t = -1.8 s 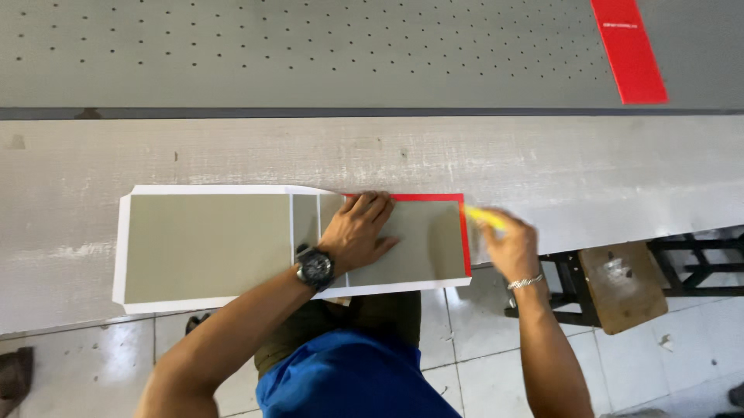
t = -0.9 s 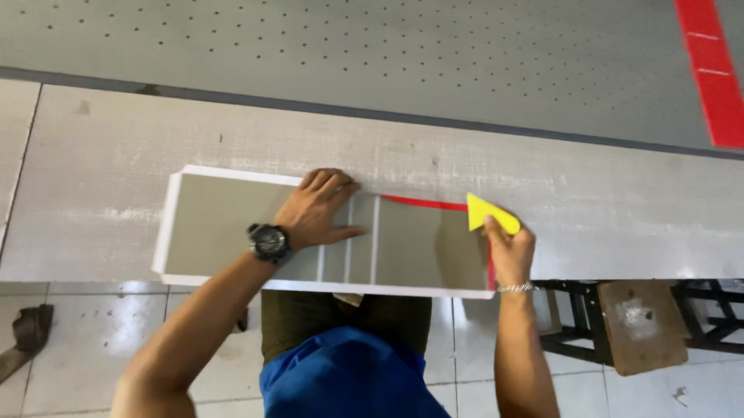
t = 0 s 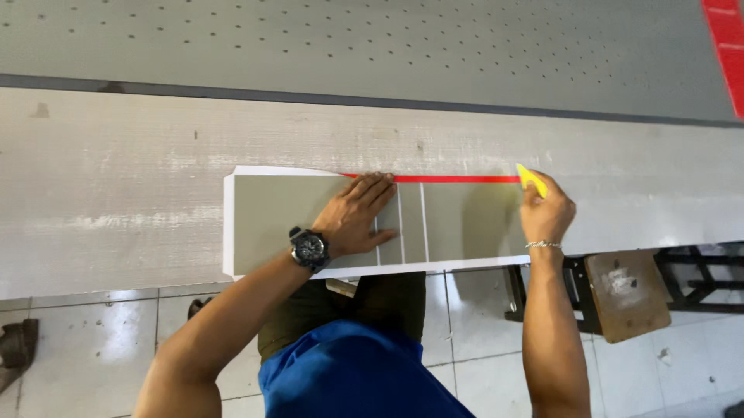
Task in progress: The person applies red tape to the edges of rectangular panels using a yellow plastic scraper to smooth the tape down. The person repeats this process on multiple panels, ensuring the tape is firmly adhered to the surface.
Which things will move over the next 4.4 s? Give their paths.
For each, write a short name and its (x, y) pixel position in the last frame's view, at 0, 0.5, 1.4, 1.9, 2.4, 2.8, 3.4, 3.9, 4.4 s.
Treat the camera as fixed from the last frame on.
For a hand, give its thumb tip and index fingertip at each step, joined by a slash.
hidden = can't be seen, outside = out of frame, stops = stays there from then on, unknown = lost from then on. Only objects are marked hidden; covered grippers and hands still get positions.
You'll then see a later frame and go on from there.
yellow plastic scraper: (531, 180) (400, 190) (435, 225) (433, 184) (392, 163) (403, 199) (311, 181) (570, 178) (584, 219)
grey panel with red wrap: (385, 222) (377, 221) (435, 218) (430, 220) (429, 220) (433, 219) (425, 222) (438, 219) (417, 221)
left hand: (395, 235)/(396, 188) (383, 218)/(380, 187) (394, 216)/(388, 179) (388, 229)/(385, 189) (344, 212)/(330, 175) (337, 208)/(332, 177) (306, 197)/(289, 149) (337, 218)/(317, 172) (451, 223)/(434, 168)
right hand: (531, 186)/(530, 174) (406, 195)/(396, 183) (445, 233)/(430, 222) (437, 195)/(428, 176) (387, 167)/(377, 159) (404, 208)/(393, 198) (308, 182)/(303, 174) (577, 178)/(579, 184) (580, 213)/(582, 217)

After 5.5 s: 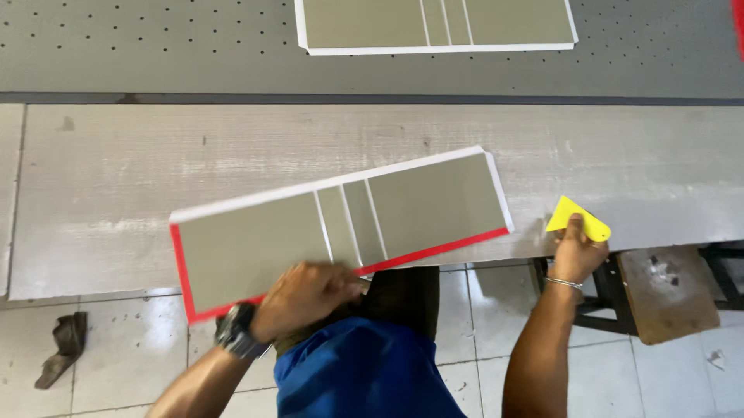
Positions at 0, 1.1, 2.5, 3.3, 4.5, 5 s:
yellow plastic scraper: (575, 218) (539, 232) (511, 153) (551, 216) (471, 210) (437, 192)
grey panel with red wrap: (343, 230) (338, 243) (346, 237) (331, 204) (328, 201) (326, 202)
left hand: (363, 288)/(348, 290) (486, 200)/(512, 174) (464, 143)/(488, 131) (469, 175)/(482, 164) (424, 208)/(410, 183) (403, 215)/(402, 185)
right hand: (575, 216)/(577, 218) (532, 228)/(542, 225) (493, 151)/(494, 147) (546, 214)/(552, 212) (473, 219)/(468, 209) (444, 203)/(436, 193)

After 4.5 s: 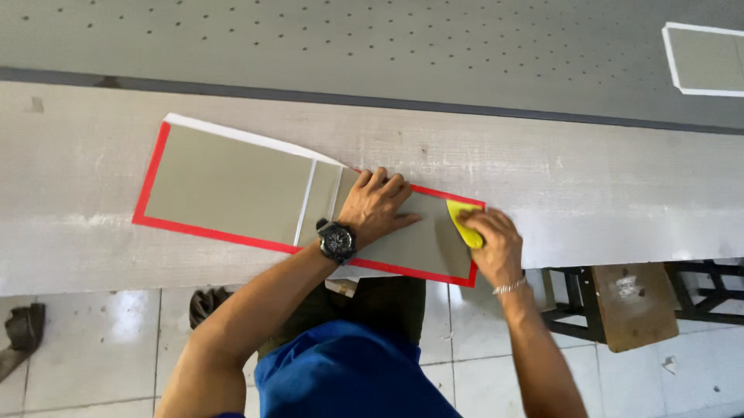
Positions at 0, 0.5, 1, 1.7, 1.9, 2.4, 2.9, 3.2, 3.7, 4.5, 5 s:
yellow plastic scraper: (464, 222) (431, 202) (477, 200) (466, 183) (439, 178) (510, 202) (387, 199) (454, 188) (410, 228) (410, 187) (375, 213)
grey panel with red wrap: (320, 206) (318, 207) (319, 207) (329, 212) (383, 219) (382, 224) (380, 225) (388, 229) (440, 227) (435, 225) (428, 230)
left hand: (419, 218)/(406, 192) (397, 224)/(398, 194) (393, 213)/(392, 199) (350, 197)/(346, 160) (398, 209)/(395, 179) (384, 228)/(387, 188) (373, 217)/(378, 189) (338, 213)/(326, 173) (390, 214)/(381, 181) (362, 214)/(367, 193) (331, 221)/(316, 189)
right hand: (465, 230)/(461, 221) (437, 213)/(430, 203) (473, 208)/(473, 198) (462, 186)/(466, 176) (437, 178)/(428, 171) (502, 199)/(507, 191) (395, 210)/(385, 194) (452, 189)/(449, 181) (416, 234)/(398, 226) (410, 192)/(402, 181) (386, 222)/(369, 213)

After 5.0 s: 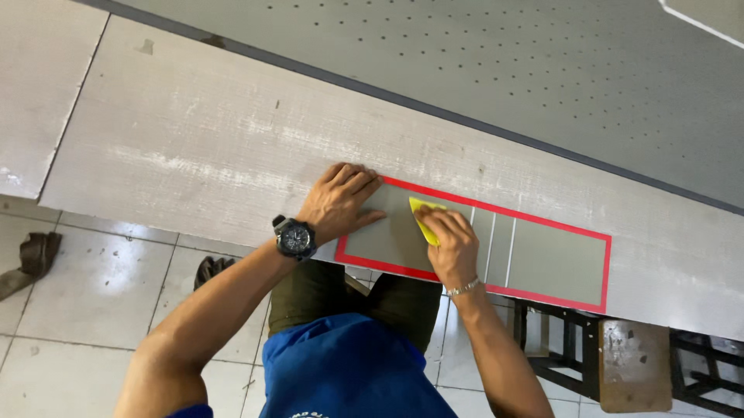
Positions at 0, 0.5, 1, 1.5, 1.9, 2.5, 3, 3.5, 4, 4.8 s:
yellow plastic scraper: (424, 218) (392, 207) (487, 206) (338, 195) (587, 237) (564, 299) (518, 264) (574, 243) (702, 94) (443, 91)
grey panel with red wrap: (479, 244) (469, 256) (438, 258) (495, 248) (549, 253) (561, 258) (511, 258) (433, 212) outside outside
left hand: (386, 215)/(379, 182) (372, 199)/(369, 194) (347, 234)/(330, 185) (339, 234)/(321, 176) (355, 234)/(346, 192) (400, 232)/(388, 192) (399, 201)/(373, 190) (328, 112)/(310, 114) (277, 75)/(271, 84) (283, 84)/(274, 90)
right hand: (432, 229)/(419, 216) (394, 211)/(382, 203) (485, 208)/(487, 199) (334, 198)/(333, 183) (589, 238)/(591, 244) (563, 300)/(582, 301) (509, 263)/(516, 258) (573, 237)/(573, 233) (714, 68)/(700, 51) (450, 93)/(450, 87)

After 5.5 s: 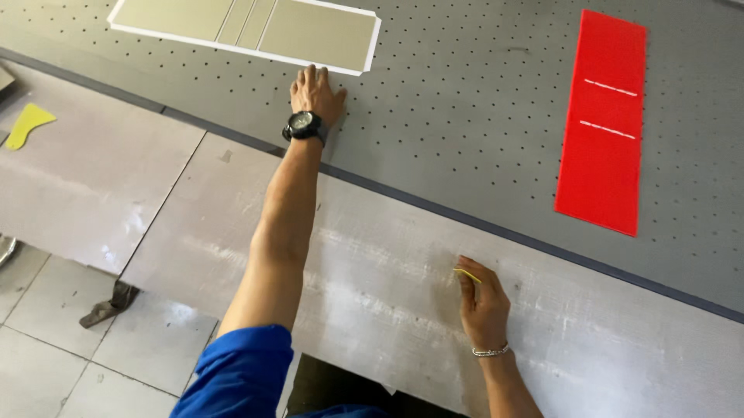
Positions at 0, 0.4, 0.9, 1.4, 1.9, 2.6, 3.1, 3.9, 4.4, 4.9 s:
yellow plastic scraper: (467, 274) (477, 268) (497, 282) (507, 372) (561, 348) outside (638, 397) (610, 386) (551, 384) (608, 377)
grey panel with red wrap: (246, 22) (285, 27) (322, 183) (399, 328) (404, 382) (411, 344) (409, 335) (410, 334) (396, 328) (404, 342)
left hand: (344, 90)/(324, 67) (374, 80)/(352, 54) (400, 256)/(386, 217) (395, 216)/(404, 207) (356, 334)/(361, 304) (544, 334)/(554, 336) (540, 336)/(553, 337) (545, 349)/(565, 337) (567, 359)/(567, 364) (578, 322)/(584, 324)
right hand: (464, 274)/(459, 267) (473, 268)/(467, 263) (491, 280)/(490, 273) (494, 368)/(498, 386) (554, 350)/(552, 341) outside (618, 389)/(637, 398) (589, 387)/(598, 383) (548, 400)/(560, 383) (596, 371)/(603, 362)

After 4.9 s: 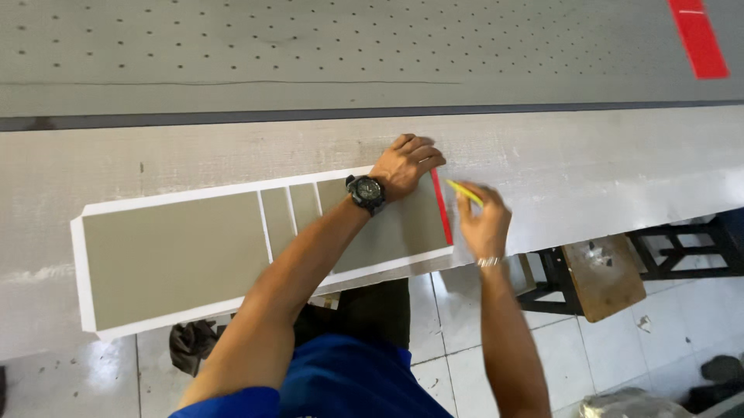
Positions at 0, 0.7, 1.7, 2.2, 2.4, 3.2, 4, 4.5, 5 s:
yellow plastic scraper: (466, 193) (478, 259) (435, 141) (428, 198) (462, 174) (373, 190) (470, 161) (411, 192) (400, 162)
grey panel with red wrap: (277, 243) (271, 242) (275, 230) (274, 231) (274, 229) (272, 231) (281, 241) (336, 223) (335, 221)
left hand: (434, 163)/(440, 163) (431, 168)/(428, 172) (395, 203)/(371, 160) (394, 204)/(376, 176) (379, 224)/(371, 179) (373, 216)/(365, 189) (326, 224)/(310, 181) (382, 204)/(366, 171) (362, 220)/(356, 185)
right hand: (458, 193)/(460, 183) (467, 257)/(461, 256) (434, 158)/(435, 149) (437, 202)/(426, 197) (462, 178)/(462, 167) (383, 200)/(373, 191) (466, 164)/(471, 162) (422, 199)/(403, 193) (405, 167)/(397, 154)

